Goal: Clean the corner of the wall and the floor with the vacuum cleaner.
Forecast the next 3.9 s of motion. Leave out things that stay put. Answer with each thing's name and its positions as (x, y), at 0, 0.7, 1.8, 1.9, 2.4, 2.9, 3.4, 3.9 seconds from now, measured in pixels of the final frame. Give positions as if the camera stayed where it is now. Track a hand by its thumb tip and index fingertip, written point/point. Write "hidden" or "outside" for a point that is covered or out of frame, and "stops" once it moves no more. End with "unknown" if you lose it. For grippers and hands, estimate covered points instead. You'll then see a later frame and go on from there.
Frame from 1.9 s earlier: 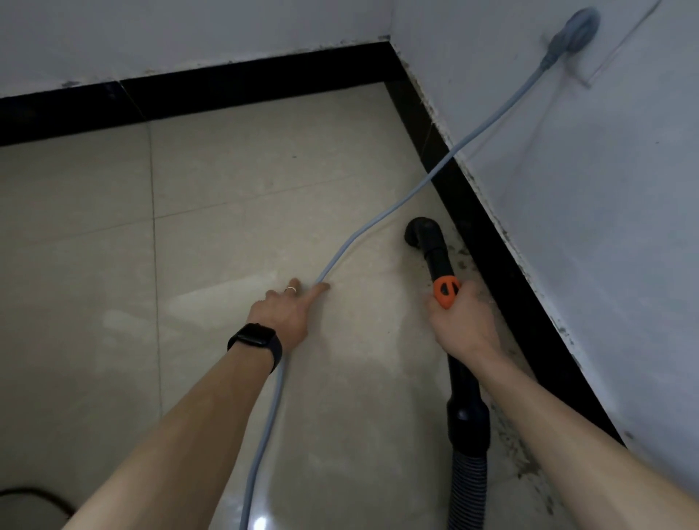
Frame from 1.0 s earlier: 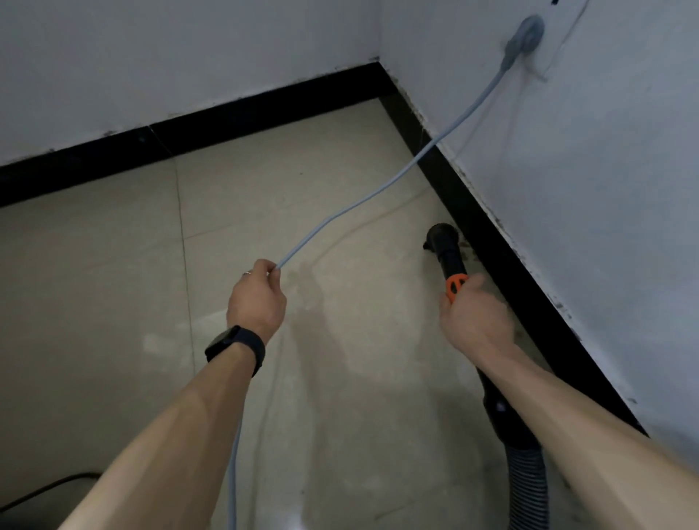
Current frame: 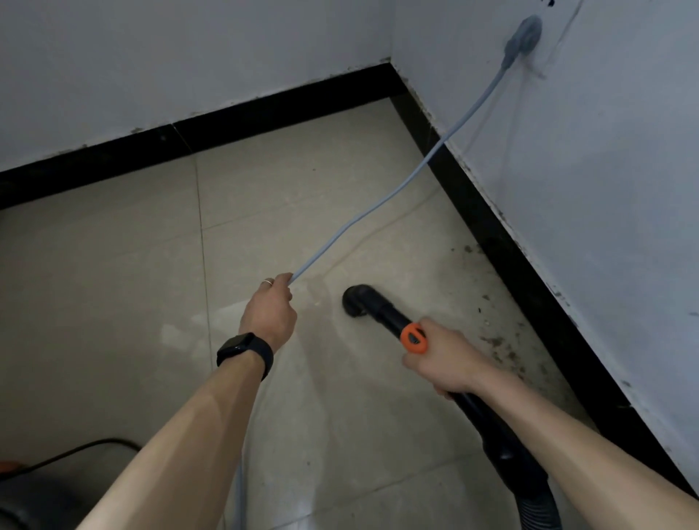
black vacuum wand with orange collar and hose: (416, 340) (437, 296) (457, 328) (462, 316) (474, 279) (490, 310) (513, 332) (452, 399)
grey power cable: (293, 280) (300, 287) (348, 288) (350, 287) (360, 285) (361, 291) (343, 316) (343, 328)
left hand: (277, 302)/(287, 275) (282, 311)/(293, 283) (313, 329)/(337, 282) (317, 327)/(340, 282) (331, 322)/(348, 281) (332, 328)/(348, 286) (320, 344)/(331, 315) (323, 351)/(329, 328)
right hand: (409, 357)/(416, 347) (421, 305)/(435, 302) (462, 346)/(473, 323) (468, 333)/(479, 312) (481, 299)/(497, 275) (495, 333)/(506, 308) (501, 340)/(522, 329) (463, 418)/(469, 389)

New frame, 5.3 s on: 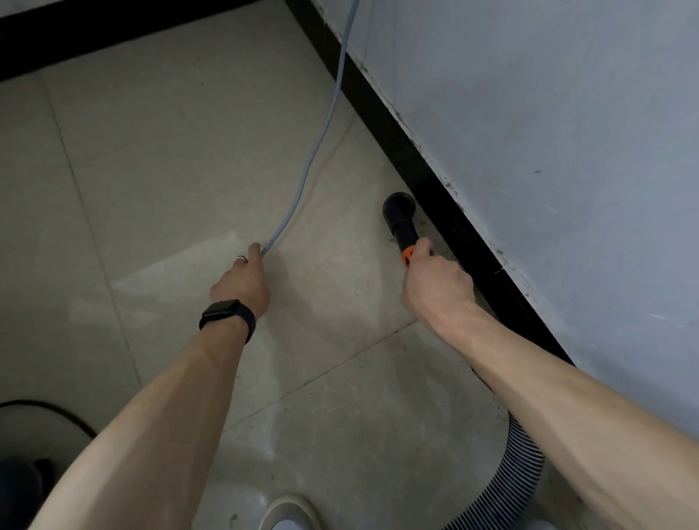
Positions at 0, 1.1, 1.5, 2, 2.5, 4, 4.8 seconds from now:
black vacuum wand with orange collar and hose: (410, 255) (373, 277) (333, 321) (227, 494) (265, 471) (367, 510) (384, 488)
grey power cable: (265, 250) (246, 305) stops
left hand: (250, 279)/(253, 248) (392, 390)/(378, 377) (354, 443)/(333, 424) outside outside outside outside
right hand: (418, 280)/(426, 251) (356, 262)/(359, 279) (317, 307)/(320, 327) (217, 457)/(213, 504) (264, 430)/(259, 481) (364, 482)/outside (369, 472)/(368, 500)

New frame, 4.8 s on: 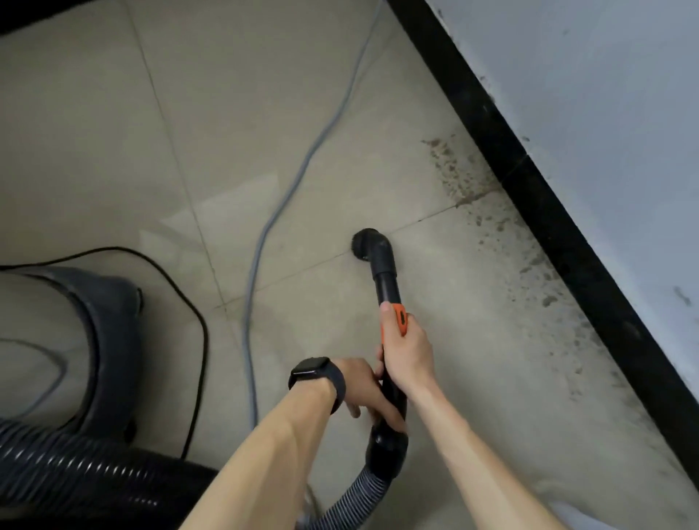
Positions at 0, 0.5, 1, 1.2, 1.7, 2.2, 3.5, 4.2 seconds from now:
black vacuum wand with orange collar and hose: (396, 320) (407, 335) (423, 253) (395, 233) (393, 187) (390, 211) (416, 191) (444, 165)
left hand: (404, 429)/(381, 408) (382, 434)/(373, 422) (406, 364)/(392, 331) (397, 339)/(379, 313) (402, 308)/(382, 288) (376, 311)/(365, 292) (431, 180)/(410, 170) (456, 157)/(448, 166)
right hand: (385, 303)/(383, 332) (400, 315)/(392, 342) (412, 237)/(403, 266) (389, 219)/(383, 247) (373, 175)/(397, 196) (368, 229)/(378, 238) (415, 272)/(433, 269) (447, 250)/(459, 240)

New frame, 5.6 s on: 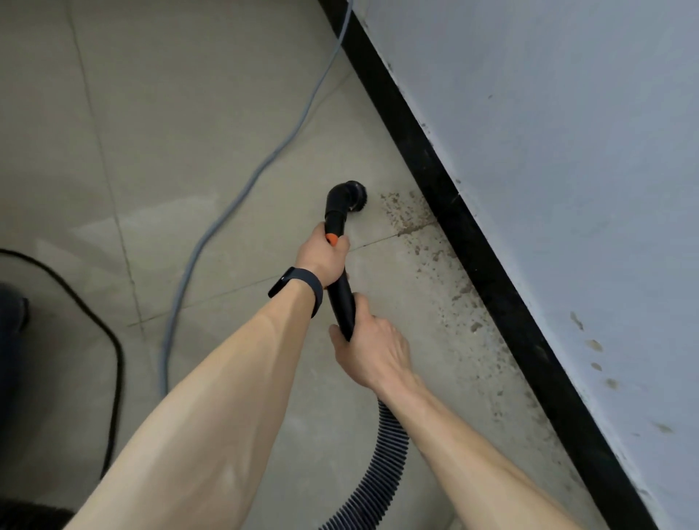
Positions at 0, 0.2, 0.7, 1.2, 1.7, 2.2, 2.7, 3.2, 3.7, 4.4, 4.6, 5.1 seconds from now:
black vacuum wand with orange collar and hose: (333, 240) (346, 240) (368, 235) (387, 227) (396, 219) (330, 239) (322, 273) (347, 273) (366, 266) (401, 251) (407, 257) (344, 266)
left hand: (344, 237)/(339, 239) (360, 236)/(349, 231) (376, 234)/(361, 219) (394, 225)/(384, 221) (402, 218)/(395, 215) (339, 237)/(332, 222) (329, 270)/(314, 237) (354, 268)/(338, 235) (373, 264)/(361, 253) (409, 253)/(400, 251) (413, 257)/(402, 254) (353, 265)/(330, 234)
right hand: (336, 322)/(350, 299) (356, 324)/(365, 301) (380, 318)/(384, 295) (395, 308)/(401, 288) (400, 299)/(407, 279) (333, 325)/(342, 301) (318, 364)/(330, 338) (341, 356)/(364, 299) (362, 352)/(376, 299) (396, 335)/(409, 283) (394, 336)/(412, 296) (336, 342)/(354, 318)

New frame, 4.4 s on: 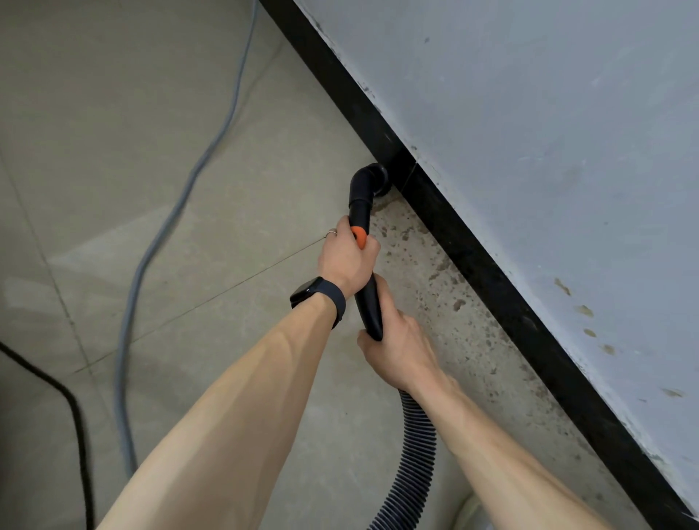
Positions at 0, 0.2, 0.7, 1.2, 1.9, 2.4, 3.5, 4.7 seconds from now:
black vacuum wand with orange collar and hose: (359, 238) (368, 243) (297, 267) (266, 316) (312, 302) (345, 279) (365, 261) (336, 227)
left hand: (369, 238)/(361, 237) (375, 242)/(365, 240) (308, 264)/(280, 233) (276, 316)/(256, 276) (321, 301)/(298, 262) (356, 280)/(334, 244) (376, 264)/(363, 239) (348, 229)/(321, 194)
right hand: (367, 333)/(372, 273) (364, 334)/(378, 286) (299, 354)/(317, 322) (266, 412)/(281, 394) (315, 398)/(327, 380) (347, 370)/(360, 355) (360, 350)/(373, 335) (329, 317)/(340, 300)

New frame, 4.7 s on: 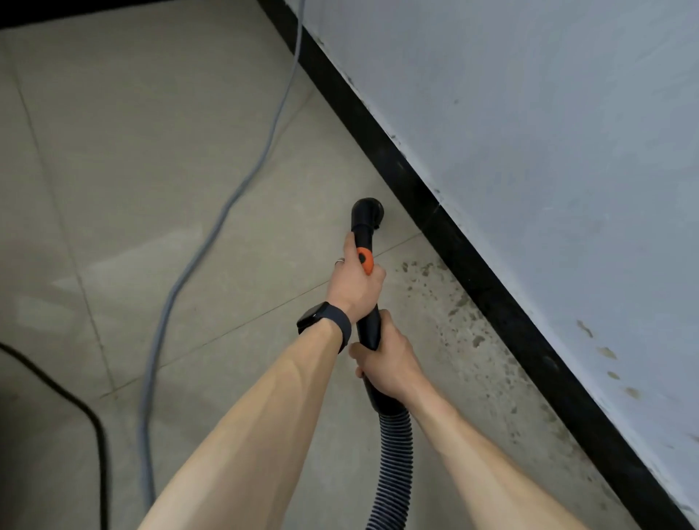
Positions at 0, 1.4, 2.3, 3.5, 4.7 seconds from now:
black vacuum wand with orange collar and hose: (365, 262) (321, 366) (372, 356) (419, 324) (312, 389)
left hand: (375, 265)/(349, 230) (337, 381)/(326, 318) (382, 374)/(372, 309) (434, 339)/(422, 283) (332, 408)/(333, 338)
right hand: (356, 350)/(367, 334) (272, 477)/(287, 462) (322, 447)/(331, 442) (376, 399)/(389, 403) (252, 475)/(274, 463)

